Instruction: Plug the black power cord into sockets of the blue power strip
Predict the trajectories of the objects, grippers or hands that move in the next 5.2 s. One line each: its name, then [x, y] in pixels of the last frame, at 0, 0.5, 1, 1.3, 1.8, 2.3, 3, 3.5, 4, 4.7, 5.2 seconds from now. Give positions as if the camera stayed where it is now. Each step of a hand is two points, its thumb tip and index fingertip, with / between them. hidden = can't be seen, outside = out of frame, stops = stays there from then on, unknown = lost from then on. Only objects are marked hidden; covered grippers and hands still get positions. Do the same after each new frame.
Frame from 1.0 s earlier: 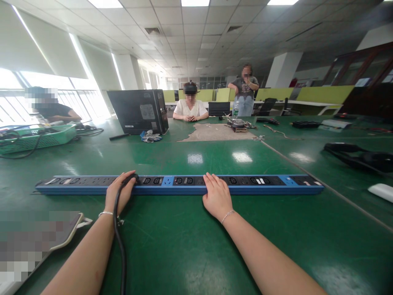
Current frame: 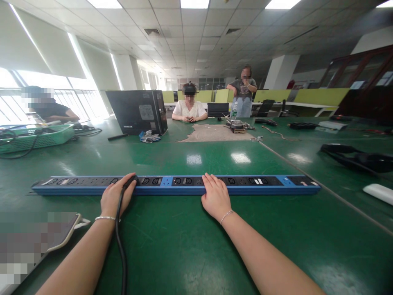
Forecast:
black power cord: [117, 225] [119, 226] [117, 225] [117, 224] [118, 224] [121, 226] [138, 222] [151, 226] stops
left hand: [135, 181]/[133, 173] [135, 183]/[132, 173] [136, 180]/[134, 175] [135, 181]/[134, 175] [134, 181]/[134, 175] [134, 181]/[133, 174] [152, 177]/[150, 169] [163, 181]/[163, 172] [164, 183]/[166, 173] [168, 183]/[168, 174] [167, 185]/[168, 174]

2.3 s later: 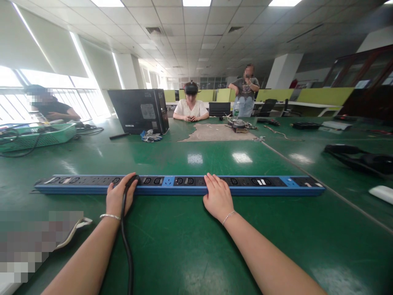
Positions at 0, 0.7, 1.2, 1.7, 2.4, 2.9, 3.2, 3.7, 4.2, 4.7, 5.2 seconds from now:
black power cord: [123, 225] [140, 222] [152, 226] [154, 226] [155, 226] [153, 226] [154, 226] [157, 226] [159, 225] [159, 220] [186, 222]
left hand: [136, 180]/[135, 174] [154, 177]/[152, 169] [164, 181]/[165, 171] [166, 183]/[167, 173] [170, 183]/[169, 174] [169, 185]/[169, 174] [170, 185]/[169, 174] [170, 185]/[170, 175] [169, 185]/[169, 175] [166, 180]/[162, 169] [195, 180]/[193, 172]

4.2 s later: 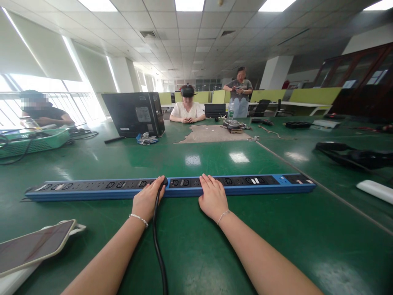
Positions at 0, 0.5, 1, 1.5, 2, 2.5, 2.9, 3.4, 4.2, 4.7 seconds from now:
black power cord: [154, 228] [154, 223] [181, 224] [188, 226] [192, 227] [194, 226] stops
left hand: [164, 187]/[164, 177] [161, 182]/[157, 171] [190, 182]/[188, 174] [196, 182]/[194, 176] [196, 182]/[196, 176] [197, 183]/[199, 175] [194, 183]/[197, 177] [191, 186]/[193, 180] [192, 190]/[189, 178] [192, 189]/[189, 179]
right hand: [203, 194]/[200, 177] [203, 193]/[200, 177] [206, 193]/[201, 176] [205, 193]/[201, 176] [205, 192]/[201, 176] [202, 191]/[199, 174] [201, 193]/[197, 173] [201, 191]/[194, 176] [199, 184]/[193, 178] [195, 185]/[192, 181]

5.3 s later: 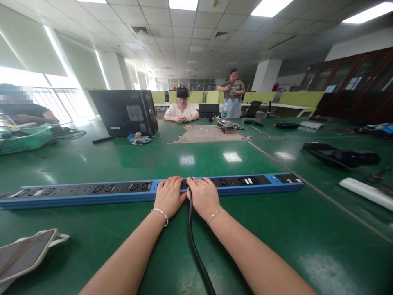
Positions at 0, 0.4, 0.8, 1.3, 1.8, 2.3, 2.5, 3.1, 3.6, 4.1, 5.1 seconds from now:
black power cord: [190, 231] [192, 231] [192, 231] [191, 230] [191, 229] [213, 221] [236, 217] [252, 223] [249, 225] stops
right hand: [190, 189]/[188, 180] [190, 189]/[188, 179] [193, 188]/[187, 178] [192, 189]/[187, 179] [191, 186]/[189, 178] [208, 170]/[209, 164] [225, 167]/[224, 162] [235, 179]/[232, 174] stops

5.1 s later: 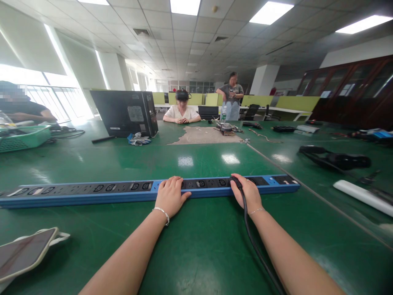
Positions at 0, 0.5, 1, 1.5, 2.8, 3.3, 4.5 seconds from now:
black power cord: [247, 227] [250, 232] [257, 237] [250, 233] [290, 235] stops
right hand: [233, 182]/[231, 176] [232, 180]/[231, 175] [231, 178]/[229, 175] [231, 180]/[231, 174] [267, 174]/[264, 170] [264, 174]/[260, 172] [260, 178]/[259, 173]

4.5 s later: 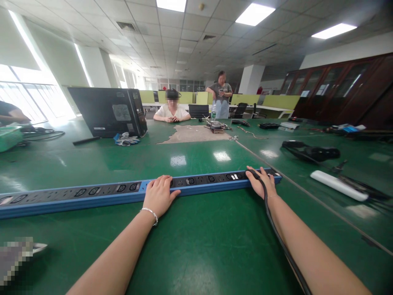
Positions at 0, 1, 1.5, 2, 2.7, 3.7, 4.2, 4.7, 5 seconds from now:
black power cord: [272, 225] [290, 217] [282, 220] [279, 222] [279, 222] [279, 222] [295, 219] [275, 223] [272, 222]
right hand: [247, 173]/[246, 168] [269, 165]/[261, 163] [259, 169]/[256, 166] [257, 171]/[256, 166] [257, 172]/[256, 167] [258, 172]/[256, 168] [280, 165]/[274, 162] [251, 169]/[248, 168] [249, 171]/[247, 169]

